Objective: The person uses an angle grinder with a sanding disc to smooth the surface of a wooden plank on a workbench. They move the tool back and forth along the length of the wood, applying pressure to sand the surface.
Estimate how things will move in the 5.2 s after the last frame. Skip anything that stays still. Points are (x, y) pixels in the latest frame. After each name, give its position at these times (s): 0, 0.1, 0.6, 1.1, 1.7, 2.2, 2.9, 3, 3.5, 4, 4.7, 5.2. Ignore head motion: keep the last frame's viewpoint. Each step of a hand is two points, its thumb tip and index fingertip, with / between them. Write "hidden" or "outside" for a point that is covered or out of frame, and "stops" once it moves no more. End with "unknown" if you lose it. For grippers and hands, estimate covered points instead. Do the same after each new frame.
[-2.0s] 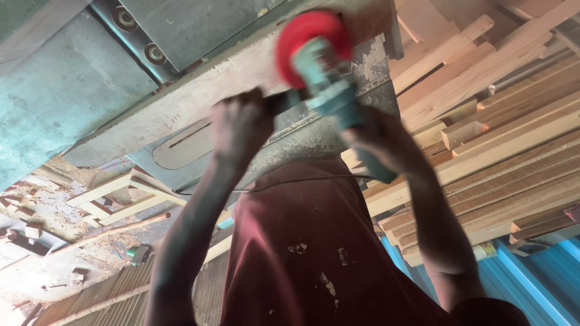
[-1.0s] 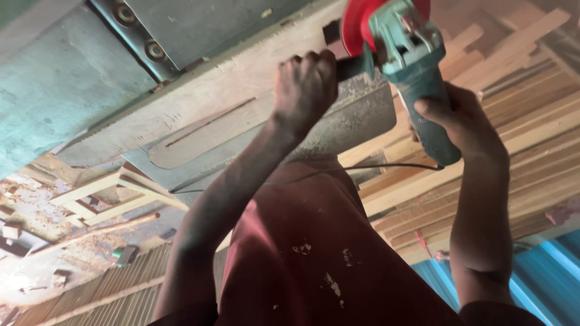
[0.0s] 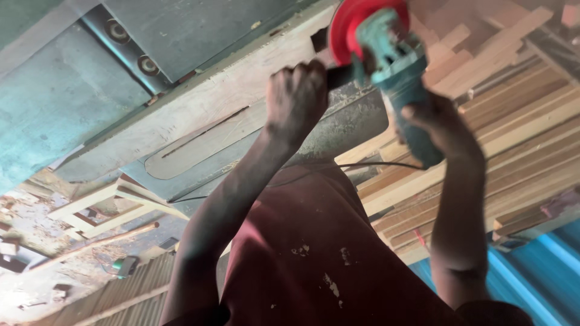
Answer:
teal angle grinder with red sanding disc: (400, 74) (361, 93) (289, 116) (418, 82) (413, 77) (427, 87) (314, 124) (314, 119) (421, 95) (299, 123) (343, 115) (367, 87)
left hand: (318, 74)/(313, 76) (282, 104)/(281, 104) (234, 131)/(229, 137) (341, 66)/(335, 75) (342, 59)/(334, 60) (360, 71)/(354, 74) (258, 121)/(252, 130) (261, 120)/(254, 129) (344, 94)/(340, 94) (244, 128)/(242, 141) (283, 121)/(278, 122) (302, 101)/(296, 101)
right hand: (404, 110)/(393, 102) (371, 129)/(365, 116) (317, 150)/(318, 145) (423, 114)/(407, 111) (417, 115)/(404, 115) (432, 117)/(418, 118) (335, 161)/(340, 141) (334, 156)/(337, 141) (422, 131)/(419, 125) (319, 155)/(323, 139) (355, 146)/(351, 132) (386, 122)/(379, 114)

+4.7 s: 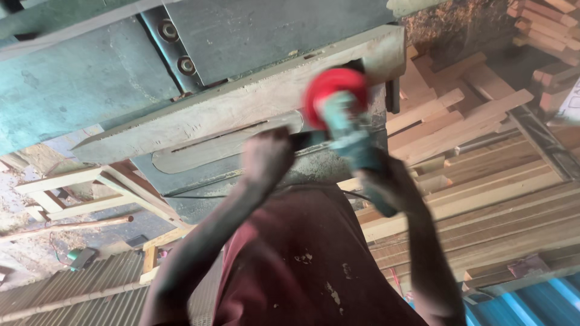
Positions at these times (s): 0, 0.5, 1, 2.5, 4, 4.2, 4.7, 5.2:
teal angle grinder with red sanding disc: (352, 142) (379, 120) (338, 129) (234, 161) (304, 131) (223, 150) (315, 126) (359, 122)
left hand: (293, 138)/(287, 138) (314, 122)/(308, 121) (279, 126)/(272, 128) (195, 179)/(166, 159) (242, 134)/(245, 132) (179, 159)/(177, 166) (255, 119)/(246, 129) (287, 112)/(288, 109)
right hand: (359, 174)/(356, 160) (393, 157)/(386, 147) (340, 174)/(342, 149) (249, 204)/(254, 181) (301, 177)/(307, 160) (232, 195)/(240, 179) (320, 169)/(324, 157) (353, 162)/(357, 149)

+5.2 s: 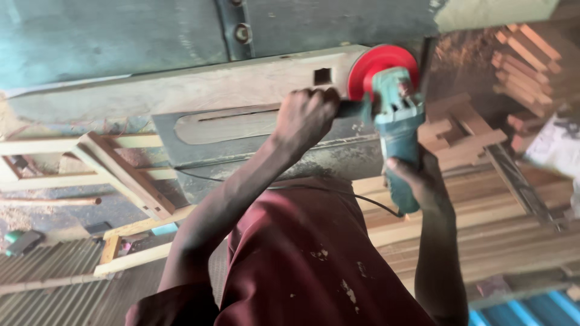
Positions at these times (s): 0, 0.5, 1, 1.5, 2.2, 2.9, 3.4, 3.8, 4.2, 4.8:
teal angle grinder with red sanding disc: (397, 123) (254, 137) (387, 138) (276, 145) (380, 136) (382, 124) (308, 128) (204, 143) (117, 166) (56, 165)
left hand: (324, 104)/(325, 101) (200, 140)/(199, 148) (322, 120)/(320, 120) (221, 145)/(218, 151) (315, 109)/(309, 116) (316, 109)/(314, 111) (241, 129)/(238, 131) (152, 157)/(150, 162) (86, 183)/(85, 190) (45, 176)/(55, 188)
right hand: (388, 160)/(387, 150) (268, 176)/(277, 161) (384, 176)/(384, 165) (296, 184)/(300, 166) (373, 171)/(370, 162) (374, 159)/(372, 154) (311, 163)/(315, 156) (214, 182)/(224, 169) (125, 204)/(146, 192) (38, 219)/(78, 198)

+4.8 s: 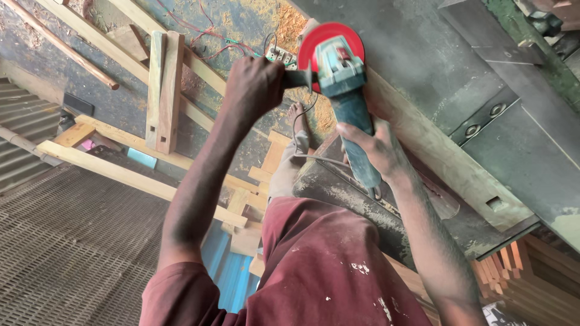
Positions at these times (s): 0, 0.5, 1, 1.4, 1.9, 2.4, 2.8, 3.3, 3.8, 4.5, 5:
teal angle grinder with red sanding disc: (343, 87) (360, 101) (432, 150) (489, 202) (420, 151) (515, 244) (409, 136) (528, 250) (410, 160) (504, 253) (444, 179)
left hand: (281, 70)/(271, 83) (296, 86)/(290, 88) (374, 122)/(365, 123) (428, 164)/(426, 166) (363, 124)/(356, 127) (464, 201)/(462, 200) (363, 111)/(347, 115) (473, 205)/(473, 208) (362, 140)/(352, 142) (454, 203)/(451, 204) (405, 153)/(394, 156)
right hand: (344, 127)/(345, 128) (360, 143)/(360, 141) (432, 189)/(426, 189) (477, 232)/(467, 229) (433, 190)/(421, 186) (508, 268)/(489, 261) (423, 185)/(413, 181) (526, 280)/(505, 272) (427, 208)/(417, 198) (499, 277)/(482, 267) (467, 229)/(454, 218)

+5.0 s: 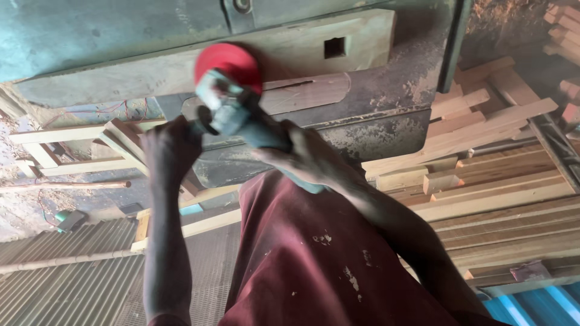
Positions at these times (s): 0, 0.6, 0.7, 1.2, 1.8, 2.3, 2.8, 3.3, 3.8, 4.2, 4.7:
teal angle grinder with red sanding disc: (237, 115) (425, 123) (388, 122) (410, 117) (340, 129) (358, 128) (386, 123) (286, 109) (418, 102) (297, 113) (427, 100)
left hand: (197, 120)/(190, 133) (350, 109)/(344, 112) (326, 115)/(317, 119) (339, 108)/(335, 111) (287, 126)/(279, 134) (297, 126)/(291, 129) (318, 116)/(313, 119) (236, 109)/(228, 120) (343, 88)/(340, 91) (245, 114)/(235, 124) (347, 89)/(344, 94)
right hand: (259, 155)/(272, 142) (422, 161)/(419, 155) (396, 162)/(391, 154) (413, 156)/(408, 151) (358, 167)/(358, 158) (368, 171)/(366, 157) (391, 161)/(388, 154) (308, 150)/(314, 138) (417, 141)/(415, 137) (319, 155)/(322, 142) (424, 143)/(419, 134)

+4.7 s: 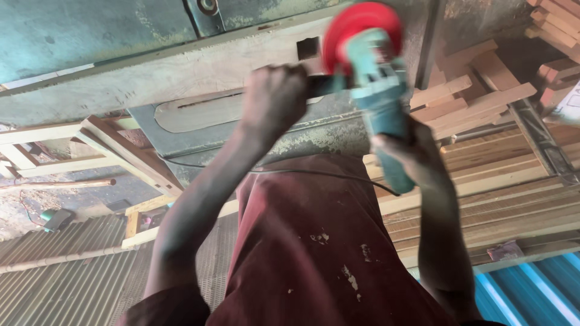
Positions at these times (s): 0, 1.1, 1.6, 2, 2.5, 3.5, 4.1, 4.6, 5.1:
teal angle grinder with red sanding disc: (379, 94) (390, 119) (319, 127) (426, 116) (527, 115) (547, 109) (316, 93) (121, 124) (100, 119)
wooden plank with square hole: (177, 75) (177, 75) (177, 75) (177, 75) (210, 45) (246, 30) (234, 38) stops
left hand: (299, 85)/(296, 90) (315, 104)/(312, 107) (259, 125)/(257, 129) (348, 104)/(345, 96) (236, 73)/(211, 12) (256, 63)/(235, 5) (196, 144)/(148, 131) (93, 146)/(94, 152) (85, 142)/(85, 149)
right hand: (376, 141)/(374, 130) (383, 162)/(383, 147) (335, 171)/(344, 155) (417, 157)/(417, 142) (483, 166)/(484, 149) (490, 163)/(505, 142) (314, 150)/(318, 126) (131, 175)/(148, 158) (107, 170)/(125, 150)

